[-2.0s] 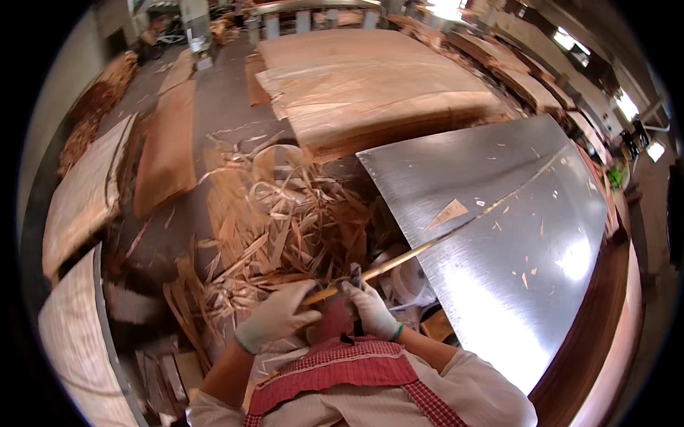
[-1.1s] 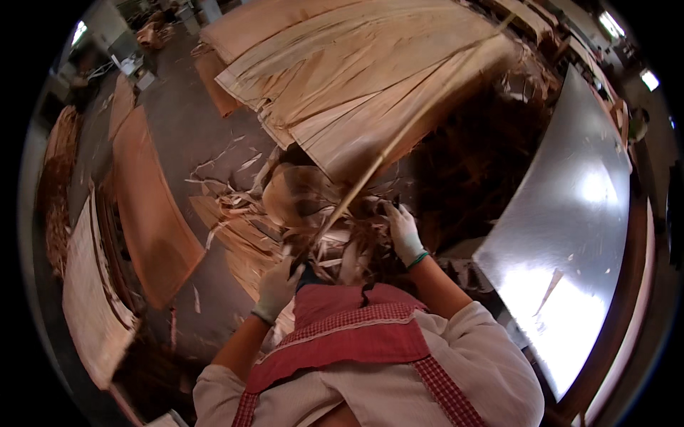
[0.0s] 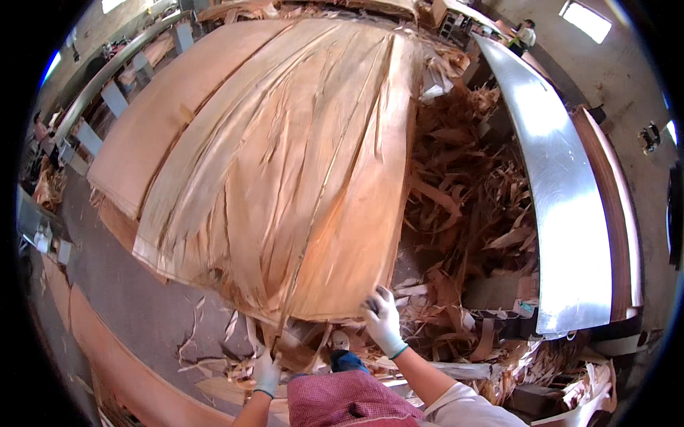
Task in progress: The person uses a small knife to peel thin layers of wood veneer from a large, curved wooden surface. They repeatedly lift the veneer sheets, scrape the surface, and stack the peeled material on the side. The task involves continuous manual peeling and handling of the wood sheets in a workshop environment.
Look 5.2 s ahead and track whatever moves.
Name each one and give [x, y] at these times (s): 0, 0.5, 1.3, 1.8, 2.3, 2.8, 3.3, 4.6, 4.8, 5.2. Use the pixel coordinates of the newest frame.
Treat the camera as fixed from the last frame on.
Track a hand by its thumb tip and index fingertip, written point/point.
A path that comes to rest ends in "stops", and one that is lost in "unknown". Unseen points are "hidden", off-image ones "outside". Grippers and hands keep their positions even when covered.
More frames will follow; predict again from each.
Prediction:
long thin bamboo stick: [326, 181] [326, 238] [329, 333] [414, 372] [414, 372] [355, 357] [360, 323] [368, 234] [404, 251] [448, 407]
small dark knife: [371, 305] [197, 255] [287, 260] [312, 240] [302, 255] [286, 250] [279, 192] [319, 260] [391, 312] hidden
large pale split veneer sheet: [299, 171] [292, 157] [260, 179] [257, 203] [250, 195] [250, 151] [264, 136] [371, 120] [421, 131] [522, 163]
left hand: [279, 355]/[273, 356] [285, 326]/[282, 321] [270, 318]/[268, 331] [174, 266]/[179, 269] [162, 242]/[167, 248] [123, 157]/[131, 150] [119, 60]/[122, 58] [569, 289]/[576, 230] [603, 354]/[615, 298] unknown
right hand: [363, 307]/[367, 296] [207, 261]/[210, 258] [273, 259]/[288, 255] [299, 250]/[305, 247] [292, 261]/[298, 255] [275, 255]/[282, 252] [261, 203]/[261, 209] [294, 269]/[306, 267] [359, 312]/[367, 312] [535, 380]/[535, 375]

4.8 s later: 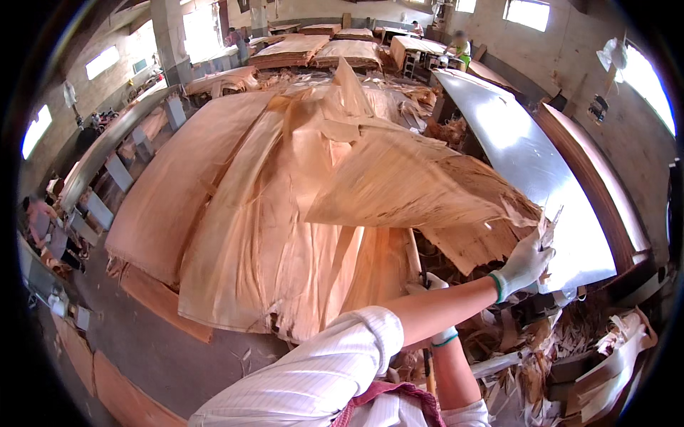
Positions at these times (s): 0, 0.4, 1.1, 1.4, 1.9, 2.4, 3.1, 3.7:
long thin bamboo stick: [419, 267] [498, 387] [557, 350] [566, 330] [582, 299] [590, 294] [588, 223] [585, 195]
small dark knife: [425, 280] hidden hidden hidden hidden [604, 248] [605, 248] [602, 262]
large pale split veneer sheet: [411, 176] [514, 193] [574, 193] [584, 194] [593, 209] [583, 214] [577, 228] [573, 213]
left hand: [552, 252]/[548, 225] [621, 290]/[622, 275] [652, 270]/[650, 267] [651, 260]/[652, 256] [640, 240]/[639, 233] [616, 259]/[611, 244] [558, 309]/[555, 308] [540, 306]/[530, 313]
right hand: [408, 285]/[412, 284] [535, 304]/[536, 303] [614, 268]/[616, 273] [618, 254]/[620, 259] [622, 234]/[625, 239] [603, 245]/[599, 244] [603, 251]/[602, 253] [600, 263]/[601, 265]

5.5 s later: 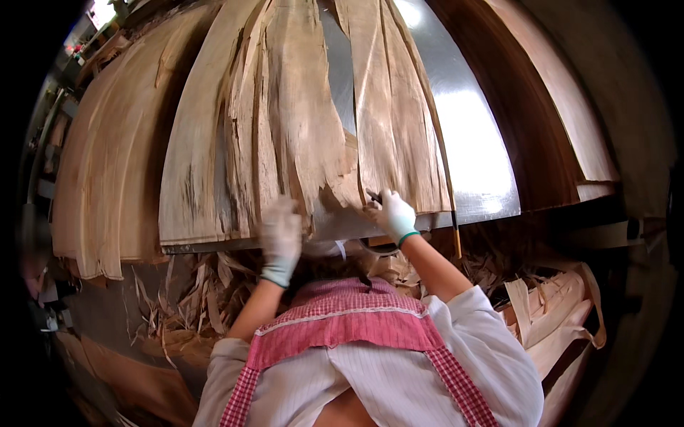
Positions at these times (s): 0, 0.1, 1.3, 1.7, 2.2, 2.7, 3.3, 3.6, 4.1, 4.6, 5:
long thin bamboo stick: [432, 107] [432, 107] [432, 107] [446, 87] [416, 67] [397, 79] [394, 69] [401, 66] [401, 63] [441, 89] [426, 73]
small dark knife: [374, 196] [371, 197] [538, 182] [526, 197] [517, 204] [509, 201] [505, 203] [514, 202] [514, 201] [473, 177] [457, 167]
large pale split veneer sheet: [305, 117] [303, 114] [351, 83] [390, 80] [401, 72] [389, 88] [387, 77] [399, 79] [397, 75] [349, 103] [349, 103]
left hand: [267, 214]/[261, 203] [310, 217]/[310, 202] [421, 257]/[417, 251] [466, 229]/[468, 233] [423, 206]/[419, 213] [413, 204]/[411, 208] [405, 215]/[400, 219] [412, 208]/[405, 210] [418, 207]/[413, 210] [479, 216]/[472, 215] [351, 224]/[343, 218]
right hand: [374, 203]/[388, 195] [368, 206]/[381, 199] [532, 179]/[531, 180] [520, 194]/[520, 198] [509, 199]/[513, 197] [500, 196]/[502, 196] [499, 198]/[502, 198] [509, 198]/[509, 200] [507, 198]/[508, 199] [469, 182]/[464, 183] [451, 169]/[449, 164]

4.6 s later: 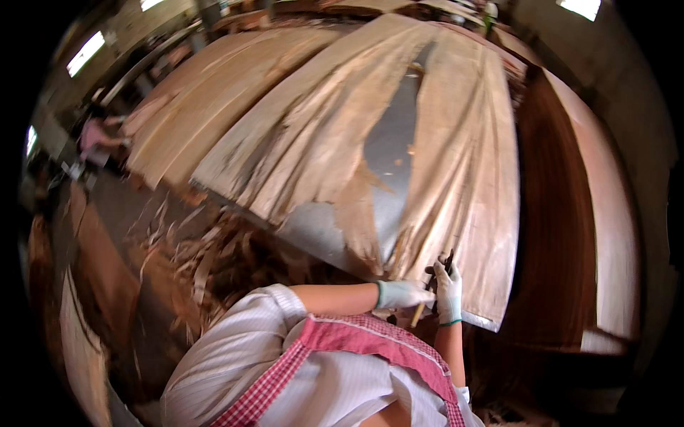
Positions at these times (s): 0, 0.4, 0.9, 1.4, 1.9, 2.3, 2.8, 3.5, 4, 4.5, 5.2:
long thin bamboo stick: [468, 176] [462, 140] stops
small dark knife: [448, 262] [440, 248] [378, 215] [472, 301] [346, 341] [427, 294] [395, 294] [418, 339] [457, 327] [369, 204] [377, 205]
large pale split veneer sheet: [374, 144] [374, 144] [342, 129] [352, 143] [352, 143] [352, 143] [352, 143] [352, 143] [356, 139] [355, 134] [360, 122]
narrow curled veneer strip: [358, 219] [358, 219] [362, 222] [479, 226] [441, 294] [428, 265] [439, 288] [423, 290] [439, 314] [443, 326] hidden
left hand: [432, 299]/[429, 298] [310, 236]/[308, 231] [240, 194]/[230, 181] [242, 192]/[232, 180] [239, 187]/[231, 174] [310, 224]/[316, 214] [389, 274]/[407, 276] [357, 267]/[369, 264] [225, 202]/[226, 196] [209, 182]/[215, 184] [211, 185]/[213, 188]
right hand: [440, 263]/[437, 264] [433, 248]/[436, 243] [375, 221]/[382, 220] [463, 293]/[476, 292] [353, 339]/[358, 336] [419, 290]/[428, 293] [388, 294]/[396, 299] [410, 337]/[425, 334] [449, 331]/[459, 326] [358, 204]/[361, 203] [367, 208]/[368, 208]

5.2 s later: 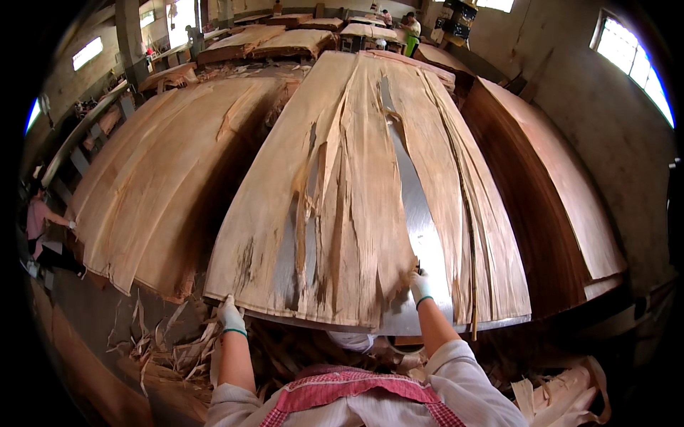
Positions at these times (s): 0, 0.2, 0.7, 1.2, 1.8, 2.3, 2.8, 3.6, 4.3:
long thin bamboo stick: [463, 181] [463, 181] [463, 181] [463, 181] [463, 181] [465, 193] [469, 193] [327, 189] [314, 193]
small dark knife: [419, 267] [418, 264] [419, 269] [419, 270] [416, 271] [476, 309] [472, 304] [424, 321] [402, 318]
left hand: [228, 294]/[229, 296] [233, 293]/[232, 295] [235, 296]/[235, 296] [229, 296]/[229, 296] [225, 296]/[226, 298] [317, 289]/[305, 268] [350, 287]/[341, 271] [275, 320]/[272, 323] [268, 312]/[258, 314]
right hand: [411, 272]/[410, 272] [411, 268]/[410, 268] [410, 274]/[411, 274] [412, 274]/[412, 274] [410, 276]/[415, 277] [468, 315]/[482, 308] [467, 308]/[470, 307] [416, 323]/[412, 331] [395, 321]/[390, 327]

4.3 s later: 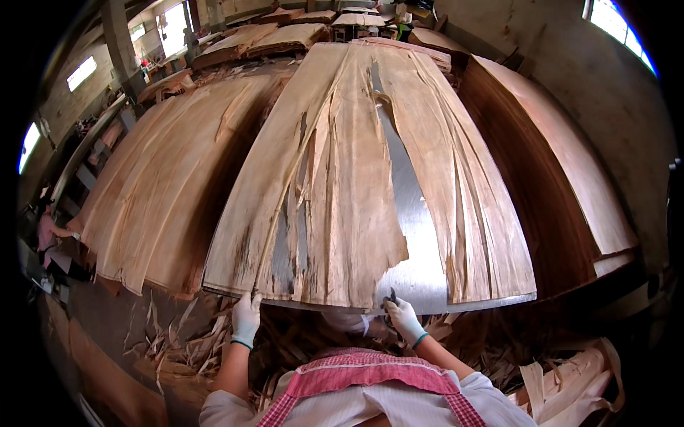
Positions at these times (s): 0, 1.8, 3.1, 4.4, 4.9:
long thin bamboo stick: [292, 176] [319, 159] hidden hidden hidden
small dark knife: [392, 297] hidden hidden [594, 322] hidden
long reddish veneer piece: [577, 404] [577, 404] [564, 423] [605, 233] [580, 214]
left hand: [259, 295]/[252, 298] [362, 275]/[362, 261] [639, 355]/[636, 359] unknown
right hand: [385, 301]/[381, 307] [496, 399]/[497, 401] unknown

